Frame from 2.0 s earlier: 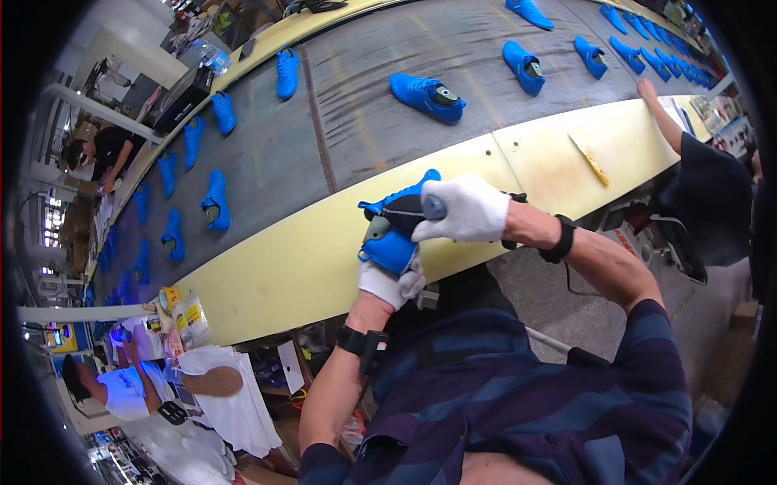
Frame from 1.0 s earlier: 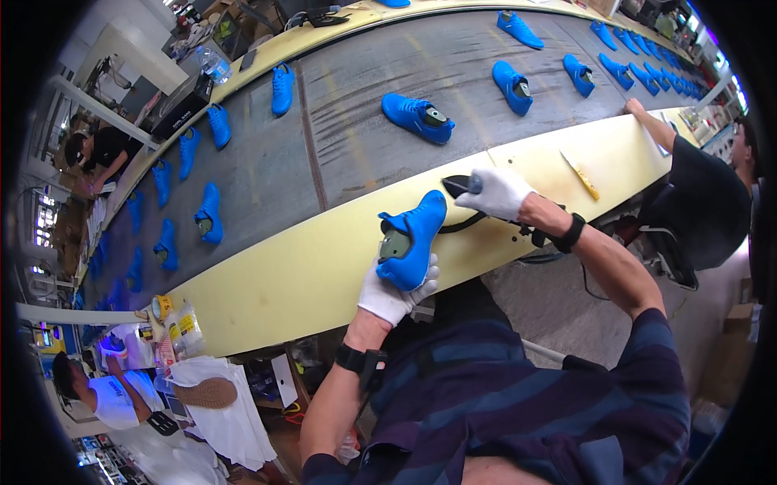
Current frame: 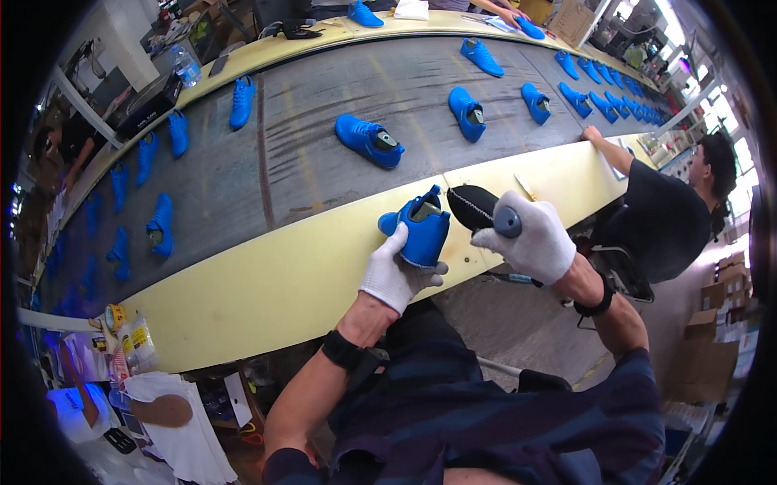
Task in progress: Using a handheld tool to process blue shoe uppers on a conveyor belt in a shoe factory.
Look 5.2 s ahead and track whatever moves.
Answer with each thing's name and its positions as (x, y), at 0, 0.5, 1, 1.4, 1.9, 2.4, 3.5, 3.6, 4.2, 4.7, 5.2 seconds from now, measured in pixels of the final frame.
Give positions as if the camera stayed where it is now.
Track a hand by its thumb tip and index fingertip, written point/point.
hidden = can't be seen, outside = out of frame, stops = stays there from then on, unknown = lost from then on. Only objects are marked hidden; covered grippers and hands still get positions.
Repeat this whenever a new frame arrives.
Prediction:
black handheld iron: (500, 222) (489, 211) (485, 211) (502, 213) (498, 212) (498, 211) (469, 218) (469, 218) (469, 218) (469, 218) (460, 221)
blue shoe: (416, 227) (341, 251) (193, 188) (167, 224) stops
blue shoe: (369, 141) (369, 141) (369, 141) (369, 141) (368, 124) (380, 149) (331, 241) (334, 237) (324, 240) (314, 253) (345, 259)
left hand: (399, 220)/(426, 225) (341, 263)/(375, 262) (208, 221)/(229, 213) (297, 202)/(285, 194) (388, 143)/(347, 134) (360, 161)/(368, 161) (329, 287)/(318, 276) (322, 291)/(305, 279) (319, 280)/(306, 263) (317, 289)/(294, 267) (348, 313)/(319, 272)
right hand: (474, 243)/(500, 223) (463, 200)/(481, 195) (473, 192)/(483, 183) (484, 193)/(493, 184) (476, 192)/(485, 183) (476, 190)/(489, 186) (313, 282)/(312, 280) (314, 285)/(312, 281) (311, 273)/(313, 264) (380, 275)/(374, 265) (445, 194)/(453, 181)

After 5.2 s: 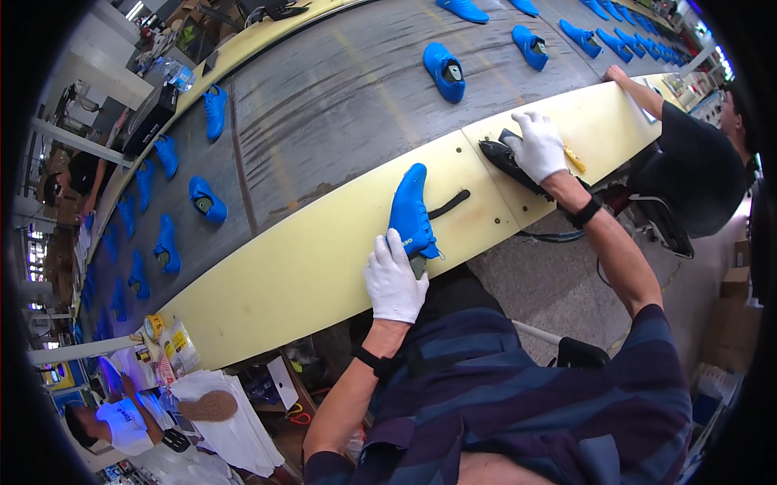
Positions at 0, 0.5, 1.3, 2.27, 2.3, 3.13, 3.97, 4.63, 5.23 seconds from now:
black handheld iron: (520, 165) (466, 181) (504, 173) (432, 196) (420, 202) (427, 209) (495, 166) (503, 185) (491, 155)
blue shoe: (413, 213) (407, 216) (373, 225) (375, 224) (377, 228) (385, 229) (376, 219) (369, 181) (371, 181)
left hand: (420, 273)/(387, 230) (412, 272)/(380, 230) (344, 239)/(379, 235) (361, 243)/(389, 233) (368, 245)/(392, 233) (383, 246)/(406, 240) (366, 227)/(396, 218) (346, 178)/(384, 181) (346, 179)/(385, 178)
right hand: (508, 134)/(513, 121) (437, 188)/(451, 173) (470, 151)/(483, 149) (413, 223)/(426, 198) (405, 228)/(418, 203) (407, 233)/(419, 210) (466, 160)/(477, 152) (486, 202)/(504, 188) (469, 161)/(487, 151)

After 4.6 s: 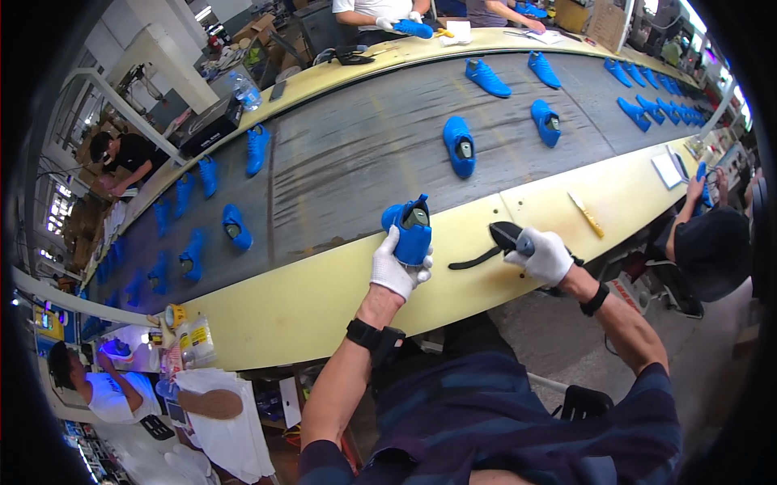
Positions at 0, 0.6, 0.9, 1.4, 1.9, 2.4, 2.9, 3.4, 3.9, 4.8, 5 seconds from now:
black handheld iron: (522, 246) (513, 219) (535, 235) (523, 225) (542, 227) (545, 224) (539, 223) (535, 227) (525, 234) stops
blue shoe: (409, 230) (410, 230) (324, 199) (283, 196) (295, 186) (274, 223) stops
blue shoe: (459, 145) (459, 145) (459, 145) (459, 145) (459, 145) (459, 145) (462, 110) (415, 192) (351, 261) (377, 238) (390, 244)
left hand: (390, 225)/(421, 232) (390, 225)/(423, 229) (319, 211)/(344, 205) (313, 204)/(297, 209) (318, 213)/(312, 205) (396, 194)/(374, 176) (455, 168)/(434, 149) (414, 262)/(389, 235) (410, 282)/(405, 282) (407, 291)/(389, 272) (405, 293)/(385, 269)
right hand: (506, 259)/(522, 248) (494, 222)/(511, 215) (517, 227)/(532, 220) (518, 220)/(532, 215) (515, 225)/(528, 221) (518, 226)/(532, 221) (514, 225)/(526, 219) (519, 217)/(529, 210) (408, 275)/(405, 265) (393, 278)/(397, 275) (405, 296)/(398, 280)

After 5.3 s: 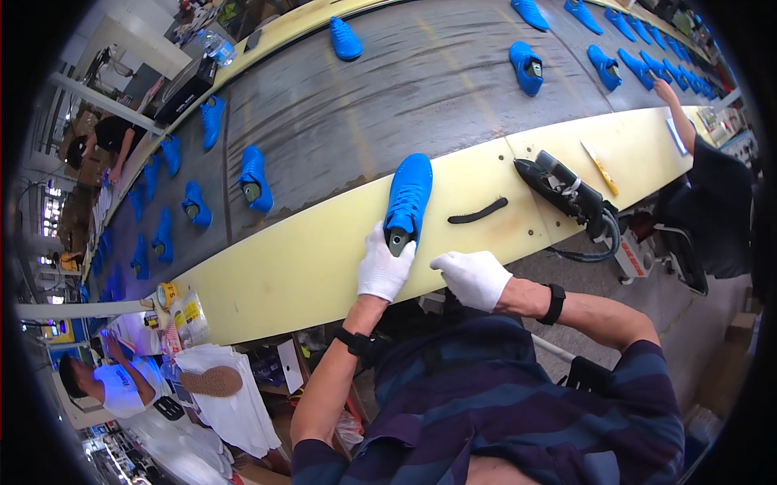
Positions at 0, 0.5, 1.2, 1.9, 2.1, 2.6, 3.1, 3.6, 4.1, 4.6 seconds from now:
black handheld iron: (561, 189) (561, 189) (531, 190) (519, 195) (540, 183) (541, 185) (527, 210) (512, 213) (551, 182) (550, 181)
blue shoe: (407, 201) (416, 203) (443, 210) (421, 211) (417, 220) (415, 207) (446, 190) (431, 191) (381, 216) (415, 224)
left hand: (409, 243)/(382, 222) (428, 248)/(393, 214) (448, 264)/(418, 220) (423, 260)/(396, 223) (404, 241)/(412, 233) (389, 205)/(425, 205) (424, 169)/(457, 179) (411, 174)/(447, 183) (359, 220)/(405, 217) (380, 221)/(418, 230)
right hand: (449, 280)/(436, 264) (461, 254)/(449, 244) (492, 196)/(508, 183) (473, 183)/(492, 179) (514, 168)/(520, 162) (512, 187)/(520, 175) (492, 237)/(510, 210) (486, 238)/(508, 211) (528, 163)/(540, 158) (530, 155)/(544, 153)

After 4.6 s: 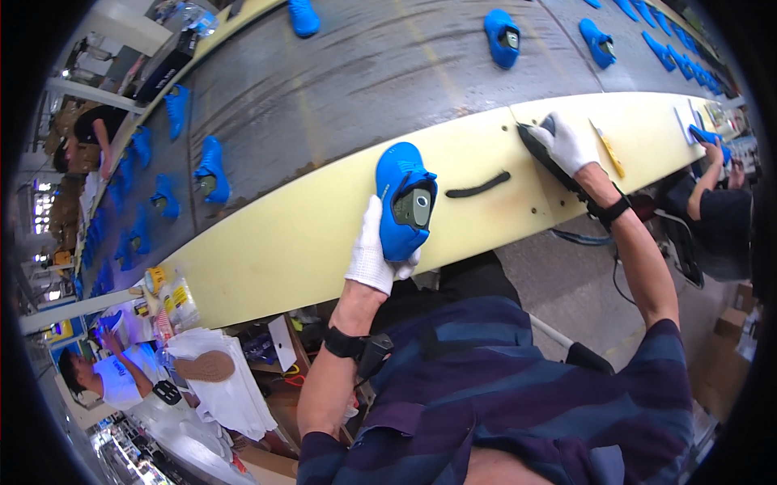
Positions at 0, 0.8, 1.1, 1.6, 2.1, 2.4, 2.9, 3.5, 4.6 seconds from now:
blue shoe: (406, 200) (369, 215) (281, 155) (243, 132) stops
blue shoe: (503, 38) (503, 38) (503, 38) (503, 38) (503, 38) (503, 38) (472, 31) (386, 149) (381, 188)
left hand: (367, 198)/(409, 208) (345, 235)/(391, 234) (265, 168)/(304, 155) (276, 162)/(287, 160) (387, 181)/(370, 150) (391, 183)/(373, 152) (397, 182)/(377, 150) (452, 238)/(425, 186) (406, 225)/(389, 199)
right hand: (533, 128)/(548, 127) (532, 130)/(546, 128) (533, 132)/(549, 130) (528, 133)/(544, 133) (525, 128)/(538, 116) (503, 73)/(514, 67) (463, 45)/(484, 43) (441, 190)/(452, 154) (392, 218)/(391, 208)

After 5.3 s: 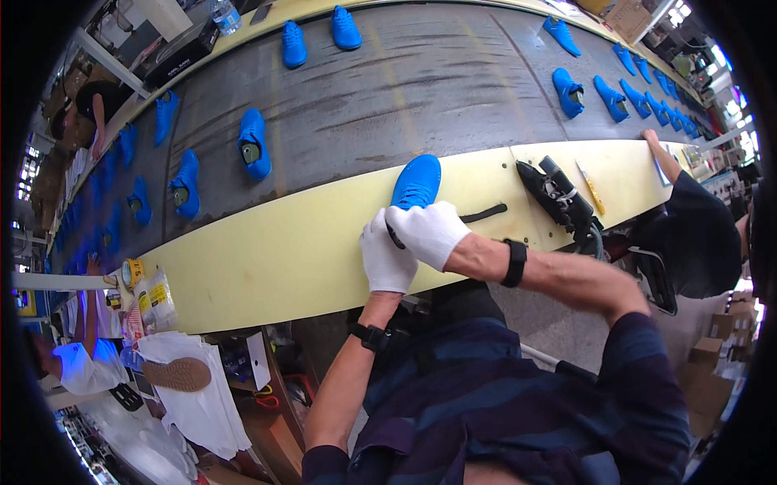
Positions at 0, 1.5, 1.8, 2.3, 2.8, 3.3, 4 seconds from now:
left hand: (404, 234)/(389, 213) (420, 240)/(396, 212) (418, 237)/(393, 210) (427, 238)/(390, 211) (430, 238)/(396, 214) (431, 237)/(402, 222) (428, 234)/(405, 223)
right hand: (412, 237)/(410, 228) (416, 232)/(415, 223) (420, 228)/(419, 220) (453, 225)/(451, 211) (421, 229)/(418, 215) (421, 229)/(423, 211) (419, 221)/(414, 214)

